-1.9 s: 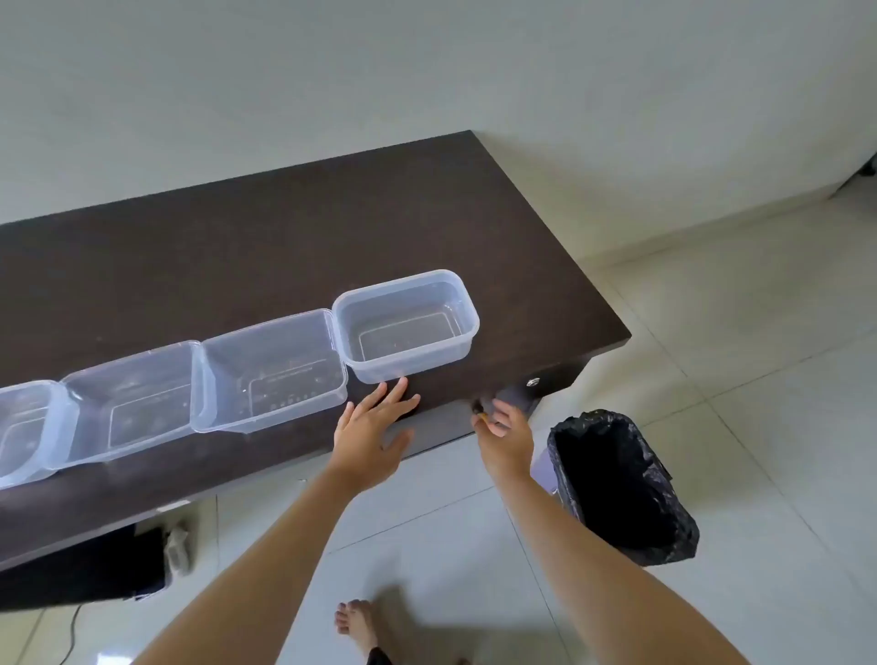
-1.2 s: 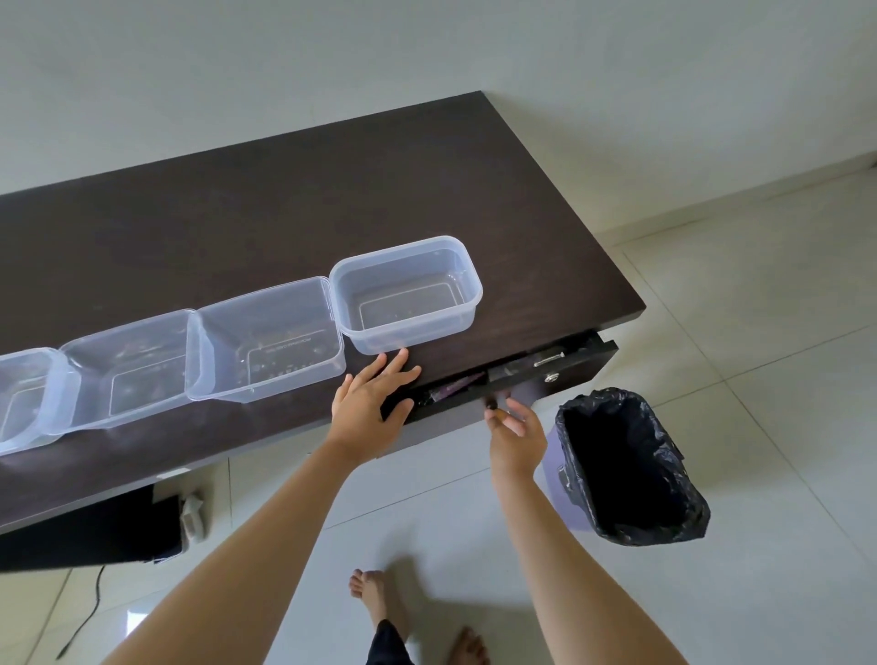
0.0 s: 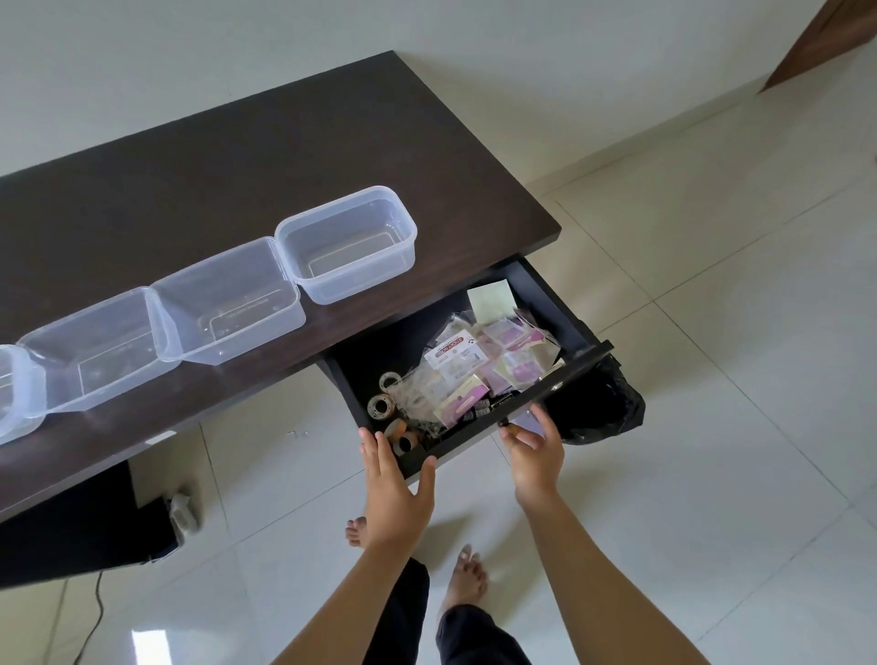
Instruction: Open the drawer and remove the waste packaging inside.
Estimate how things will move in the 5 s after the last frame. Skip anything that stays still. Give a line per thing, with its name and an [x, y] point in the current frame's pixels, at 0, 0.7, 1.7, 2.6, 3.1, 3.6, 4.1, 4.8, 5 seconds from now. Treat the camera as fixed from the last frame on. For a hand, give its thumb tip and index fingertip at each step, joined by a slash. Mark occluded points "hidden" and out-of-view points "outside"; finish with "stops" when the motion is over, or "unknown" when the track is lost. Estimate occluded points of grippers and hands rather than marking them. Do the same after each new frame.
bunch of clear and pink plastic packaging: [473, 366] [473, 366] [491, 364] [517, 327] [582, 262] [675, 267] [652, 341] [574, 372] [573, 369]
left hand: [430, 456]/[379, 429] [443, 484]/[389, 453] [487, 404]/[465, 335] [488, 342]/[482, 340] [556, 269]/[540, 281] [640, 251]/[640, 243] [626, 345]/[636, 338] [585, 376]/[551, 365] [593, 370]/[560, 360]
right hand: [499, 430]/[524, 406] [522, 453]/[539, 430] [511, 401]/[506, 332] [542, 321]/[527, 319] [596, 256]/[596, 245] [698, 260]/[702, 250] [670, 334]/[669, 324] [595, 388]/[580, 353] [608, 382]/[592, 350]

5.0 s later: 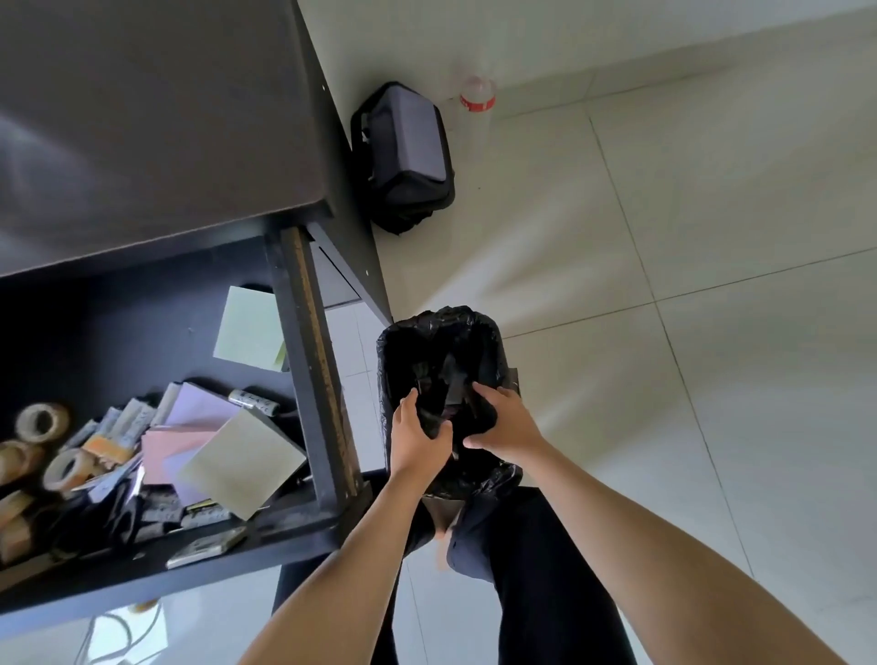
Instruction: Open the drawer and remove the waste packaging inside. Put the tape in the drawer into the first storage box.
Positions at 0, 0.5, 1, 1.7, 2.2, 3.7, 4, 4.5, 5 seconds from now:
small orange tape rolls: [14, 459] [14, 459] [14, 459] [18, 457] [54, 459] outside outside outside outside
small orange tape rolls: [68, 469] [68, 469] [68, 469] [67, 468] [96, 462] outside outside outside outside
left hand: [447, 420]/[414, 386] [468, 557]/[441, 491] [71, 582]/[67, 552] outside [4, 478]/[42, 444] outside outside outside outside
right hand: [465, 442]/[475, 381] [476, 486]/[479, 448] [199, 469]/[202, 469] [45, 481]/[54, 440] [58, 475]/[93, 454] outside outside outside outside

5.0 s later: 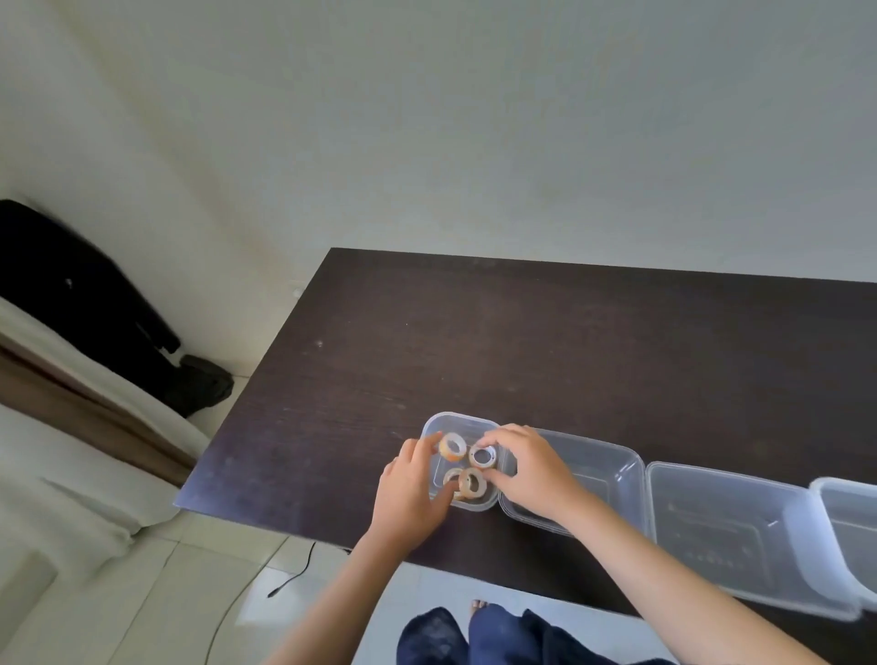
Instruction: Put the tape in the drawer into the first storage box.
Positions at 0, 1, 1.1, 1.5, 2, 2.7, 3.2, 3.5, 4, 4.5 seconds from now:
left hand: [459, 479]/[443, 436] outside outside outside outside outside outside outside outside outside
right hand: [479, 468]/[477, 447] outside outside outside outside outside outside outside outside outside

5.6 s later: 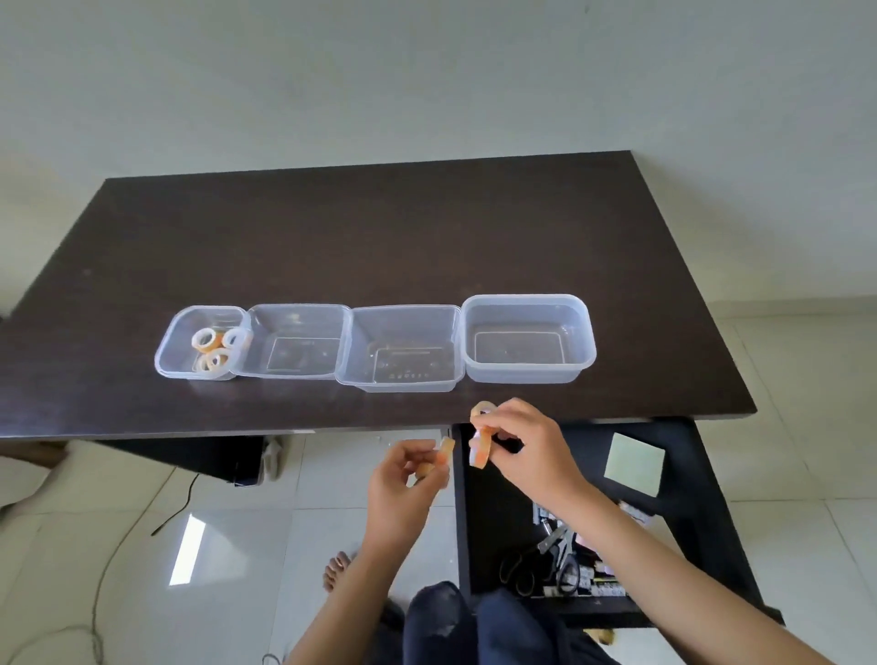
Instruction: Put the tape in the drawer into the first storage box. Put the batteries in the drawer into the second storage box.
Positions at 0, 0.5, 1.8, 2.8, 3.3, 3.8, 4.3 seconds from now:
small orange tape rolls: [440, 454] [188, 344] [187, 359] [187, 359] [187, 359] [187, 359] hidden
small orange tape rolls: [481, 435] [251, 345] [220, 330] [220, 330] [220, 330] [220, 330] hidden
clear plastic box with thick rim: [528, 337] [528, 337] [528, 337] [535, 319] [526, 330] [519, 329] [519, 329]
black-handled scissors: [532, 559] [532, 559] [532, 559] [532, 559] [532, 559] [532, 559] [544, 539]
bunch of pastel sticky note pads: [655, 535] [655, 535] [655, 535] [655, 535] [655, 535] [655, 535] [598, 525]
left hand: [444, 468]/[436, 451] [178, 346]/[167, 336] [220, 353]/[221, 341] [364, 390]/[379, 382] [370, 373]/[373, 370] [446, 407]/[442, 391] [554, 566]/[535, 529]
right hand: [477, 440]/[473, 419] [234, 352]/[245, 339] [271, 361]/[268, 349] [492, 387]/[494, 364] [504, 366]/[507, 353] [566, 401]/[568, 394] [598, 549]/[588, 510]

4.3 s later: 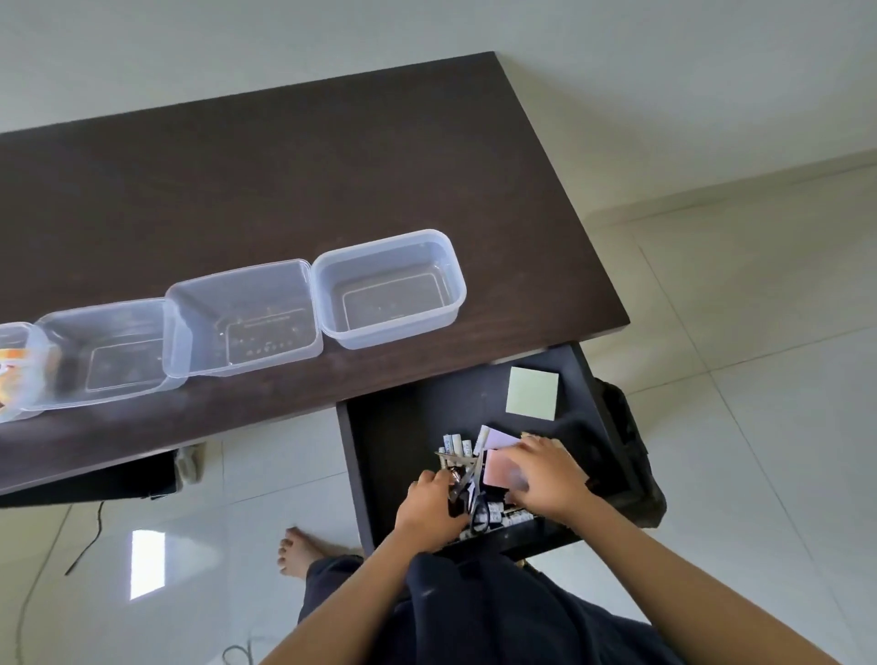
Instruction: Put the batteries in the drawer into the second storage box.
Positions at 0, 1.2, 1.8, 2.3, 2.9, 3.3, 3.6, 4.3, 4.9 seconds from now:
black-handled scissors: [456, 494] [432, 447] [417, 425] [410, 429] [415, 440] stops
black-handled scissors: [481, 476] [481, 476] [481, 476] [481, 476] [481, 476] [481, 476] [481, 476] [469, 485] [417, 423]
bunch of pastel sticky note pads: [510, 463] [524, 442] [538, 443] [528, 423] [508, 408] [501, 398] stops
left hand: [469, 516]/[451, 483] [437, 462]/[432, 454] [422, 441]/[409, 412] [427, 466]/[415, 432] [452, 466]/[440, 431] [477, 466]/[465, 413] [480, 465]/[475, 411] [457, 491]/[464, 458] [410, 436]/[404, 417]
right hand: [509, 488]/[498, 452] [538, 448]/[530, 439] [551, 444]/[546, 443] [547, 420]/[537, 411] [558, 430]/[552, 410] [544, 461]/[540, 442] [536, 471]/[536, 458] [532, 488]/[547, 476] [534, 482]/[549, 478]

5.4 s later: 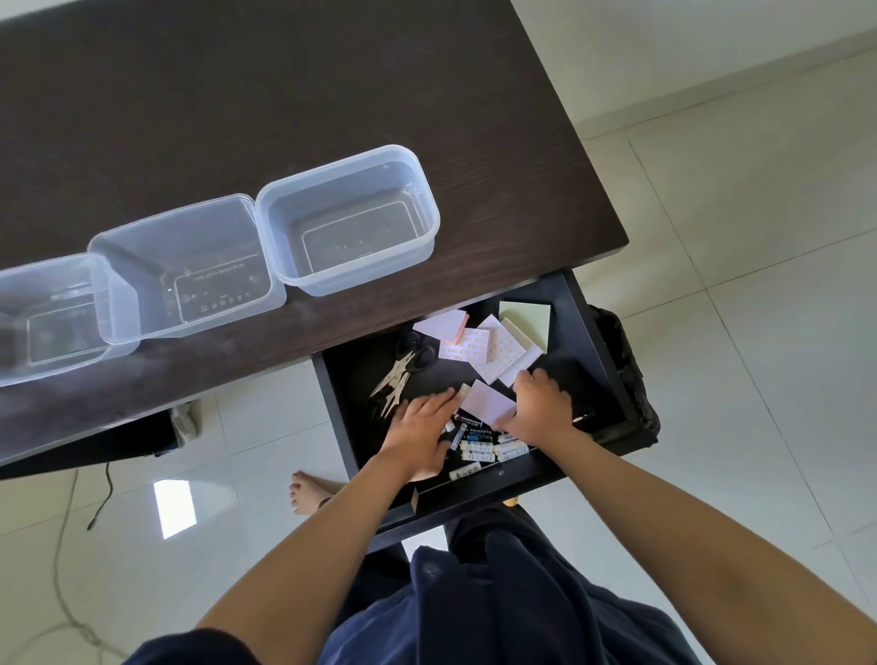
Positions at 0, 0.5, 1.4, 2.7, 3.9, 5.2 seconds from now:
lilac sticky note pad: [488, 404] [493, 375] [494, 375] [494, 375] hidden hidden
handful of white batteries: [449, 432] [448, 436] [451, 431] [474, 460] [365, 421] outside
left hand: [447, 441]/[458, 391] [443, 454]/[452, 413] [440, 446]/[432, 394] [464, 473]/[460, 460] [355, 413]/[356, 417] [53, 353]/[48, 330]
right hand: [497, 421]/[521, 393] [508, 388]/[533, 375] [473, 419]/[453, 387] [485, 461]/[488, 454] [392, 419]/[388, 414] [71, 349]/[58, 339]

